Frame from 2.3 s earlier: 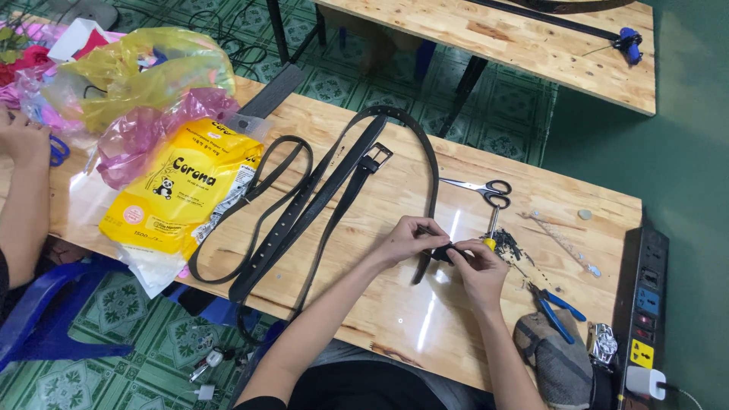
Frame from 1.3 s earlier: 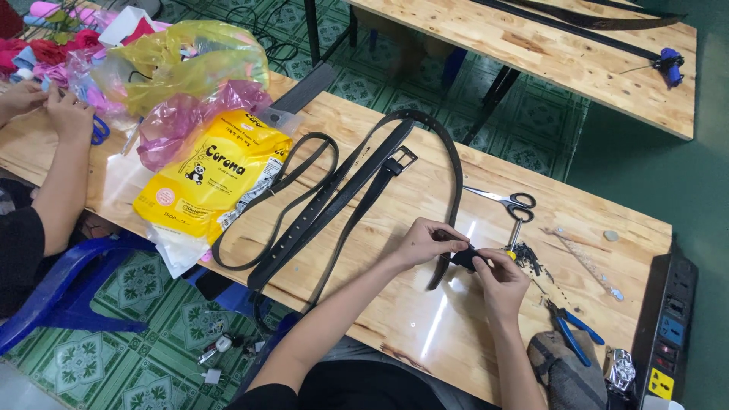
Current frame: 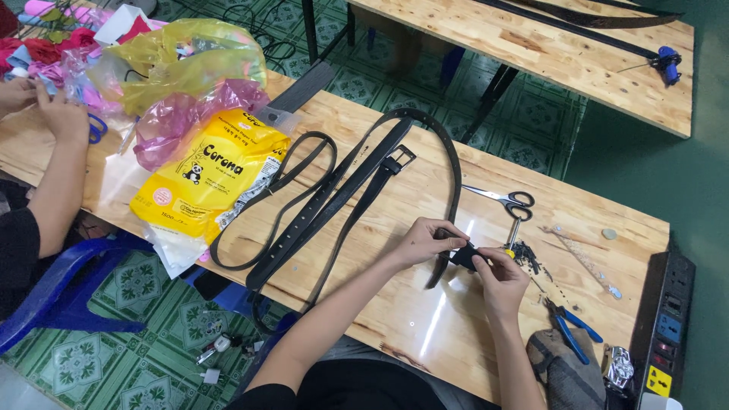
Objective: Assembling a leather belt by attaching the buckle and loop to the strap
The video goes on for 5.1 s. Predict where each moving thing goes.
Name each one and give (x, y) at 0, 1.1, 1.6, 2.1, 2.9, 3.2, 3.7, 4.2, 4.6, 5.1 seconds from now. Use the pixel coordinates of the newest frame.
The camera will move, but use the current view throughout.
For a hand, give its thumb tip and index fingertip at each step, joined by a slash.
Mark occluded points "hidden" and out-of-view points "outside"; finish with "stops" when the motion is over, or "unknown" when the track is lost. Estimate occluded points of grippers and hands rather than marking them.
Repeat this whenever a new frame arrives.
metal belt buckle with black leather tab: (461, 253) (471, 244) (473, 244) (478, 254) (476, 256) (476, 255) (476, 250) stops
right hand: (472, 258)/(479, 251) (488, 252)/(496, 246) (490, 252)/(498, 246) (474, 251)/(487, 238) (487, 254)/(489, 245) (482, 252)/(488, 244) (479, 251)/(487, 240) (488, 250)/(493, 240) (491, 251)/(493, 241) (464, 256)/(488, 234)

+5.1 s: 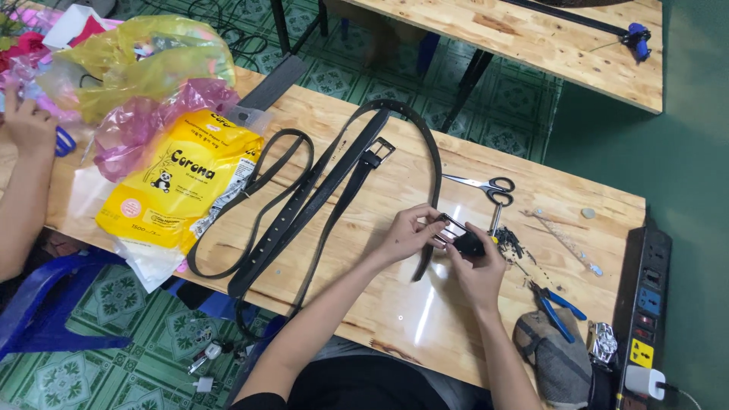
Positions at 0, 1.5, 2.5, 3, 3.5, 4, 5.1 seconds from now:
metal belt buckle with black leather tab: (458, 237) (447, 227) (447, 231) (443, 234) (444, 235) (447, 236) (451, 238)
left hand: (446, 222)/(450, 220) (446, 231)/(434, 214) (447, 228)/(446, 205) (447, 229)/(445, 216) (450, 232)/(449, 224) stops

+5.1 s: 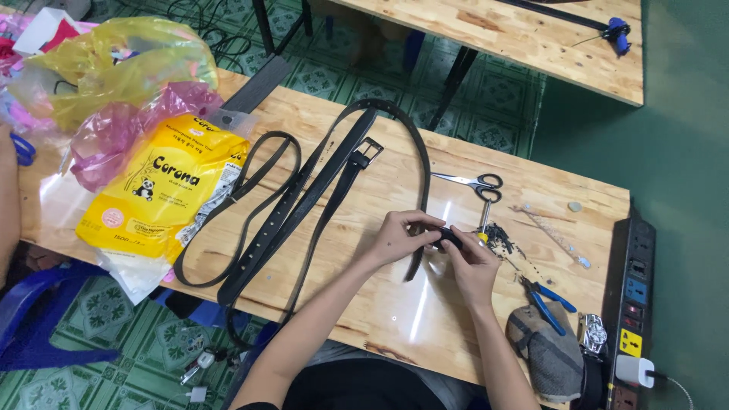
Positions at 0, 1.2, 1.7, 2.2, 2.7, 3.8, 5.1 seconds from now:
left hand: (440, 234)/(442, 221) (437, 243)/(444, 211) (438, 244)/(439, 213) (438, 246)/(440, 215) (433, 244)/(436, 212) (430, 248)/(436, 214) (436, 249)/(434, 215)

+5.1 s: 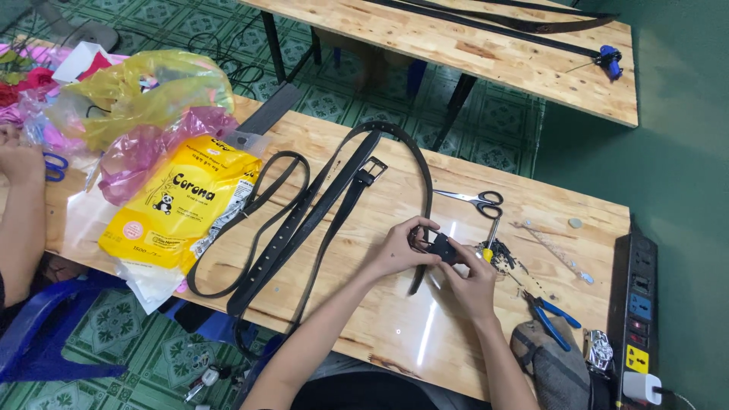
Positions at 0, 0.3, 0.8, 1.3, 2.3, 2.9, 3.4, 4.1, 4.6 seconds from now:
left hand: (439, 262)/(437, 229) (439, 260)/(436, 228) (440, 264)/(440, 230) (437, 264)/(438, 236) (434, 263)/(433, 243) (437, 263)/(439, 232) (437, 262)/(451, 230) (439, 264)/(447, 237) (443, 270)/(450, 241)

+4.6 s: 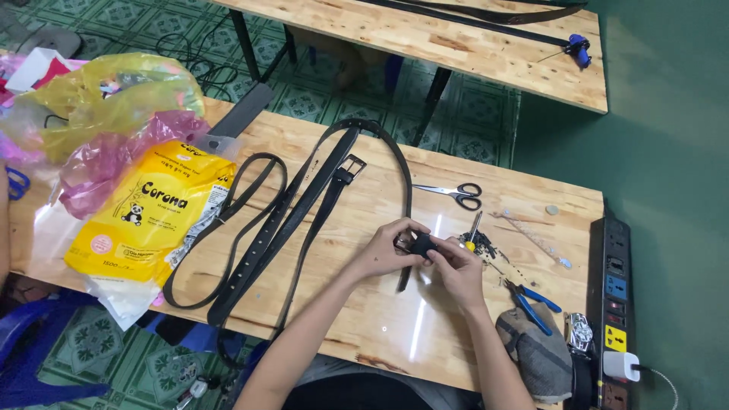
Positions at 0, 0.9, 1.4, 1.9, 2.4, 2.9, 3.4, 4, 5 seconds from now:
right hand: (429, 254)/(430, 238) (433, 256)/(434, 238) (430, 255)/(432, 237) (431, 256)/(433, 237) (436, 254)/(434, 238) (435, 255)/(432, 241) (437, 252)/(436, 239) (442, 247)/(438, 235) (436, 250)/(442, 236)

